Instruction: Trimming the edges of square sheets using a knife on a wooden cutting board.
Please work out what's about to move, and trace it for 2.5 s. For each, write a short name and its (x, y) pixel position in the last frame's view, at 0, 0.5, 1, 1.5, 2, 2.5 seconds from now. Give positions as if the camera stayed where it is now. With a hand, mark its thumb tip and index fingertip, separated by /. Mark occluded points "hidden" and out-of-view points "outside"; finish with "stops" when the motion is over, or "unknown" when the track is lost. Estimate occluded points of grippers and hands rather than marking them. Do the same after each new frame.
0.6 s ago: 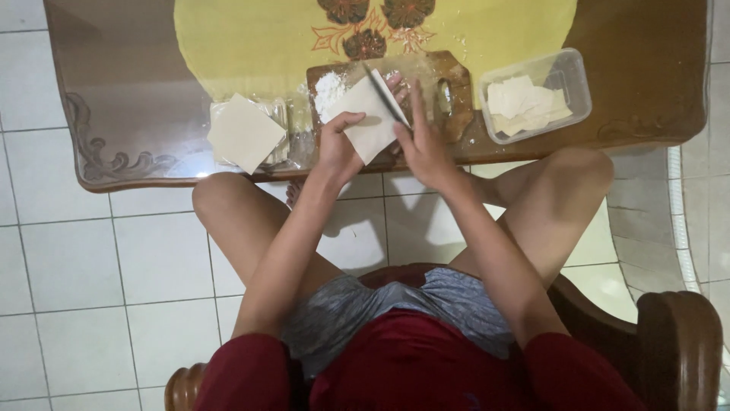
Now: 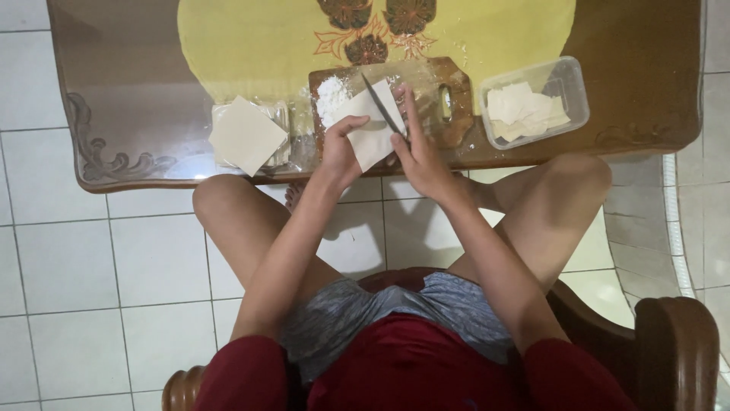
kitchen knife: (384, 108) (392, 104) (390, 103) (397, 108) (424, 97) (476, 70)
pale square dough sheet: (368, 124) (367, 124) (364, 118) (359, 113) (363, 114) (404, 128)
left hand: (371, 119)/(382, 112) (363, 119)/(373, 113) (359, 113)/(386, 78) (353, 106)/(375, 73) (358, 107)/(381, 70) (378, 124)/(406, 107)
right hand: (394, 132)/(407, 88) (401, 117)/(419, 74) (398, 122)/(415, 74) (391, 131)/(407, 83) (398, 119)/(436, 72) (433, 96)/(499, 57)

